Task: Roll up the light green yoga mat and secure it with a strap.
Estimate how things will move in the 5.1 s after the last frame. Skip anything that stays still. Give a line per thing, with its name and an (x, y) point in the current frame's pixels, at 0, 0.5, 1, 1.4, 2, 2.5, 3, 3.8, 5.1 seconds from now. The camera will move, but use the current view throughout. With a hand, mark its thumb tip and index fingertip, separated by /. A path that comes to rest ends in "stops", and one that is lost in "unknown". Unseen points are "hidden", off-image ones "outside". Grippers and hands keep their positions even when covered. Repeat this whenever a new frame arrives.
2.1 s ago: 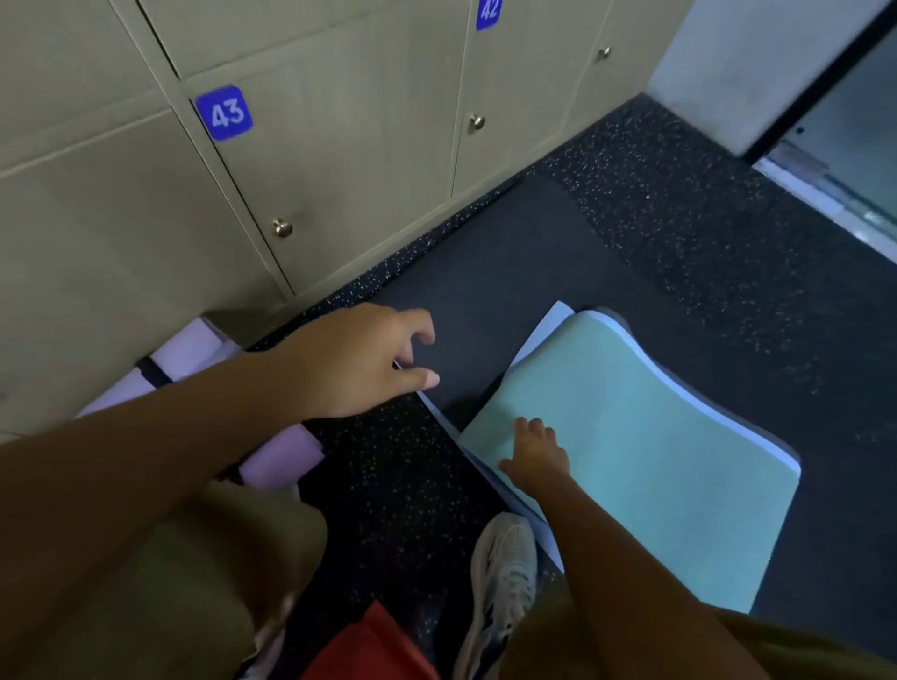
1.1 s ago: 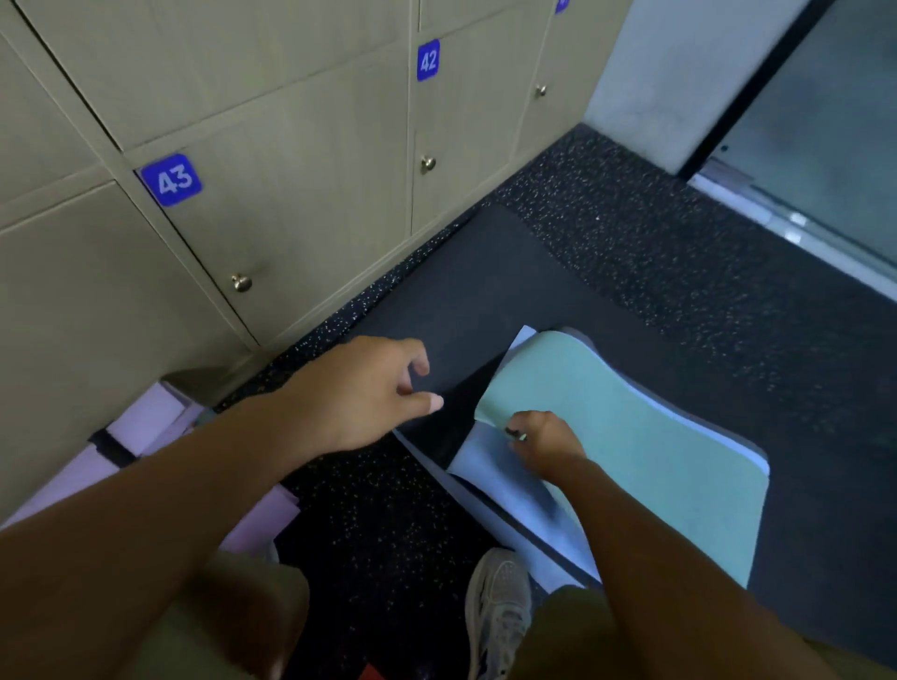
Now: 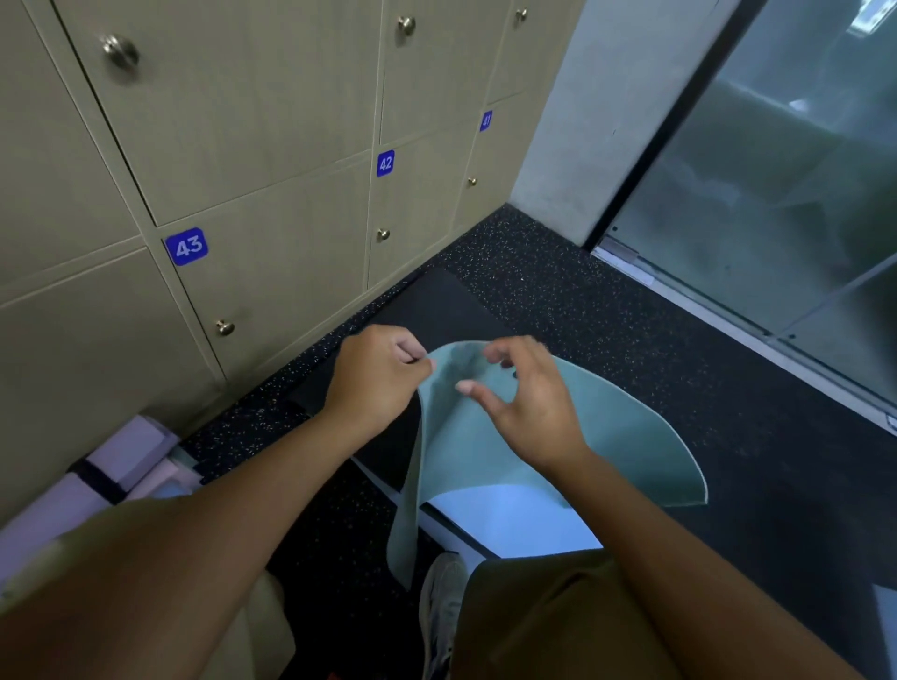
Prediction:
light green yoga mat: (561, 428) (456, 403) (491, 495) hidden hidden hidden hidden hidden hidden
left hand: (431, 364)/(427, 369) (393, 321)/(380, 317) (405, 364)/(388, 351) (341, 427)/(313, 394) unknown
right hand: (460, 384)/(483, 361) (441, 399)/(450, 401) (423, 371)/(421, 364) (517, 452)/(524, 477) outside unknown

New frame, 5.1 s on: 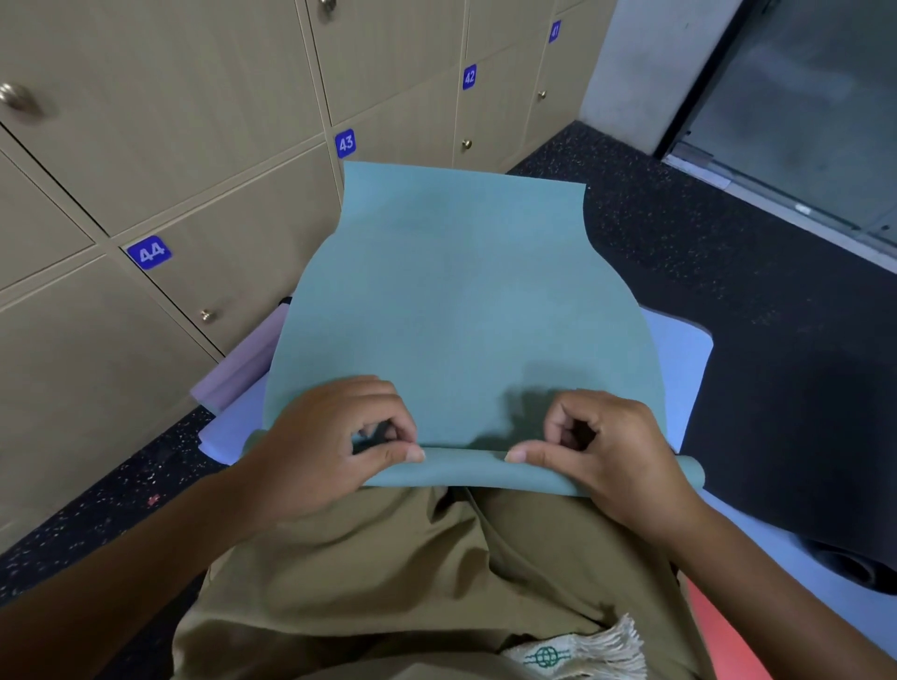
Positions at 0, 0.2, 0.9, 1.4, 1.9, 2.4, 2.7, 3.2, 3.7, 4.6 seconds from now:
light green yoga mat: (465, 336) (464, 334) (468, 320) (463, 300) (465, 291) (474, 284) (478, 273) (473, 265) (478, 251) (478, 236)
left hand: (425, 447)/(403, 452) (434, 491)/(405, 454) (433, 421)/(407, 435) (436, 377)/(413, 387) (443, 387)/(419, 391) (444, 360)/(422, 371) (439, 347)/(431, 348) (432, 353)/(431, 336) (435, 312)/(440, 298) (455, 281)/(440, 296)
right hand: (511, 458)/(568, 456) (508, 449)/(568, 451) (519, 459)/(561, 436) (518, 402)/(559, 391) (506, 380)/(550, 365) (518, 400)/(546, 378) (525, 371)/(542, 366) (518, 343)/(537, 339) (527, 337)/(535, 316) (538, 313)/(554, 296)

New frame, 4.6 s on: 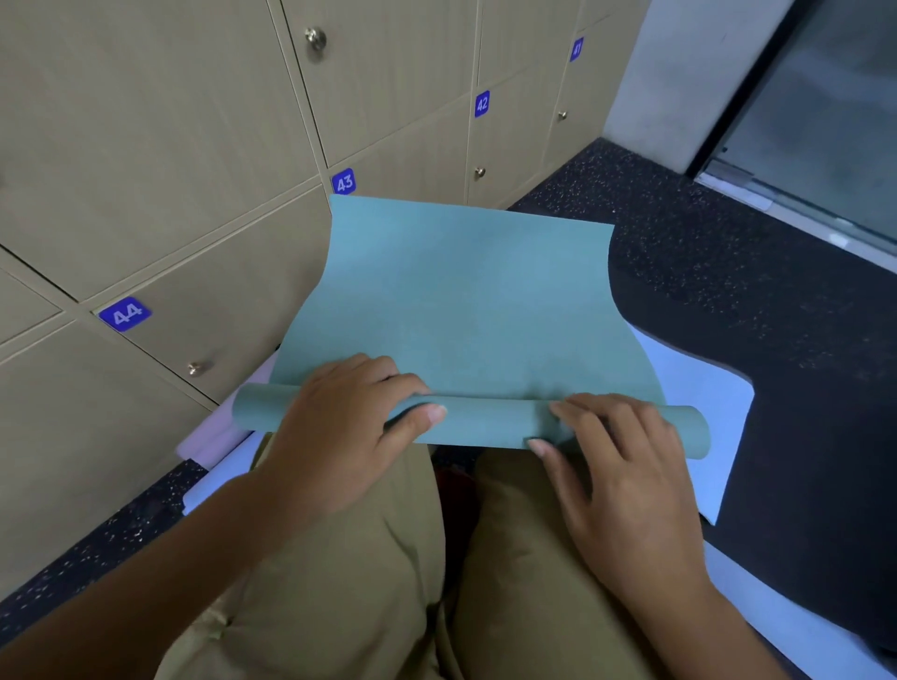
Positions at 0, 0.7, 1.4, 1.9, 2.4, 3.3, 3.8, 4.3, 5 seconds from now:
light green yoga mat: (469, 336) (470, 323) (471, 308) (471, 310) (472, 310) (466, 530) (473, 607) (468, 572) (477, 527)
left hand: (437, 402)/(423, 405) (439, 421)/(429, 370) (454, 368)/(434, 328) (448, 338)/(430, 320) (459, 338)/(436, 307) outside/(421, 566) outside/(427, 643) outside/(450, 593) (466, 602)/(468, 526)
right hand: (544, 439)/(564, 411) (542, 385)/(546, 377) (531, 376)/(549, 346) (533, 329)/(546, 341) (505, 336)/(547, 325) (539, 609)/(568, 549) outside/(585, 637) (553, 611)/(566, 600) (540, 594)/(557, 521)

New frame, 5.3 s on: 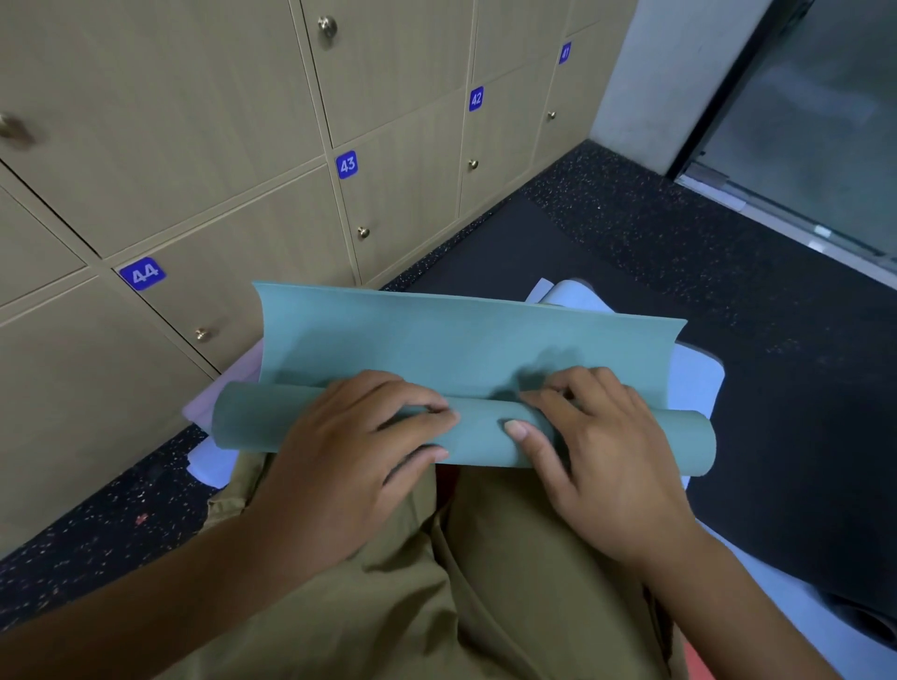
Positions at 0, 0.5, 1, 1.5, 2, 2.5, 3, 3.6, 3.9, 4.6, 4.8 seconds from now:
light green yoga mat: (469, 400) (471, 384) (472, 364) (473, 342) (474, 319) (474, 295) (504, 277) (546, 234) (518, 257) (519, 280) (554, 278)
left hand: (437, 444)/(445, 409) (459, 439)/(443, 363) (460, 390)/(453, 338) (480, 390)/(467, 314) (487, 348)/(463, 294) (504, 338)/(499, 267) (536, 303)/(520, 252) (587, 267)/(563, 199) (564, 233)/(529, 202) (544, 256)/(526, 229) (588, 268)/(568, 237)
right hand: (522, 414)/(533, 403) (527, 414)/(543, 371) (522, 385)/(536, 343) (517, 342)/(531, 309) (533, 341)/(553, 296) (539, 296)/(544, 284) (641, 263)/(655, 260) (612, 128)/(652, 66) (565, 117)/(579, 37) (567, 199)/(550, 125) (628, 207)/(643, 117)

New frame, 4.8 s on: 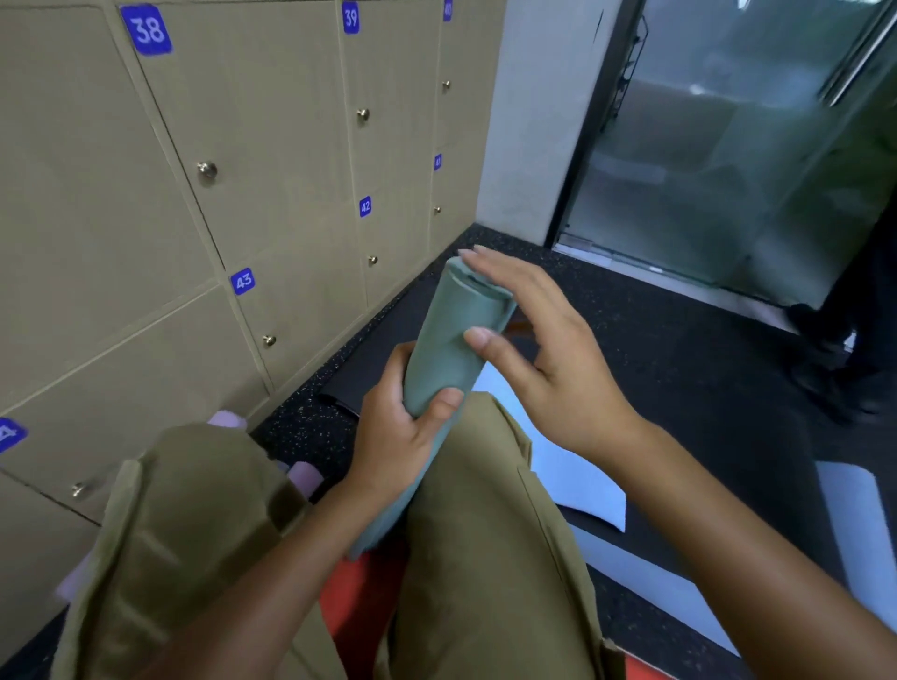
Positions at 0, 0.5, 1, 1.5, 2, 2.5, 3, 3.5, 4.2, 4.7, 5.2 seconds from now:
light green yoga mat: (432, 393) (491, 452) (472, 476) (475, 480) (474, 480) (472, 475) (466, 473) (458, 468) (458, 458) (464, 468) (491, 450)
black loop strap: hidden hidden outside outside outside outside (695, 531) (670, 501) (637, 477) (583, 464) (546, 473)
left hand: (460, 378)/(442, 349) (582, 477)/(555, 417) (593, 521)/(566, 447) (591, 520)/(562, 448) (592, 518)/(560, 448) (591, 515)/(557, 446) (588, 516)/(555, 447) (597, 524)/(558, 455) (660, 517)/(651, 420) (599, 497)/(594, 445) (585, 480)/(578, 414)
right hand: (477, 329)/(471, 260) (649, 470)/(665, 400) outside outside outside (788, 660)/(743, 654) (687, 538)/(680, 480) (654, 503)/(650, 449) (638, 472)/(628, 447) (624, 455)/(631, 437) (625, 389)/(644, 363)

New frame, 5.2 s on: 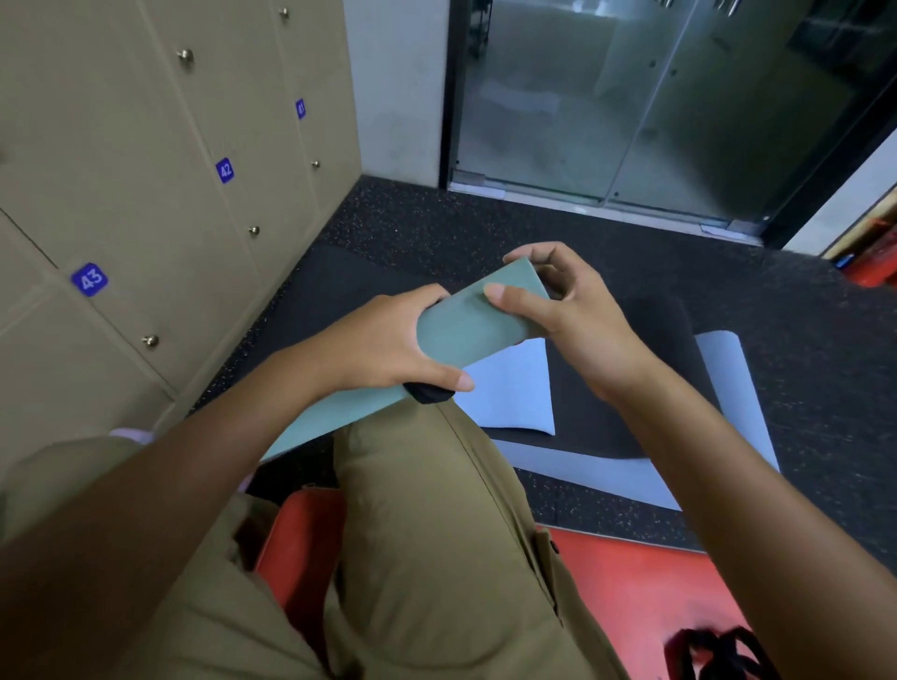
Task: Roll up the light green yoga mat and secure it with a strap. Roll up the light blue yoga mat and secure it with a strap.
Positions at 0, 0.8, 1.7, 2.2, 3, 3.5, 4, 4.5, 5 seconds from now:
light green yoga mat: (364, 379) (318, 348) (135, 299) (69, 419) (63, 532) (106, 460) stops
black loop strap: (426, 387) (341, 337) (172, 276) (96, 386) (62, 522) (71, 513) stops
left hand: (472, 387)/(458, 329) (364, 388)/(349, 293) (175, 322)/(154, 270) (108, 414)/(70, 390) (89, 520)/(36, 516) (105, 422)/(79, 416) (246, 343)/(233, 337) (277, 343)/(265, 342) (284, 343)/(275, 344)
right hand: (489, 292)/(506, 266) (463, 245)/(464, 238) (275, 201)/(284, 198) (245, 317)/(247, 309) (254, 357)/(257, 356) (266, 358)/(271, 355) (331, 363)/(334, 355) (351, 403)/(343, 381) (352, 409)/(348, 395)

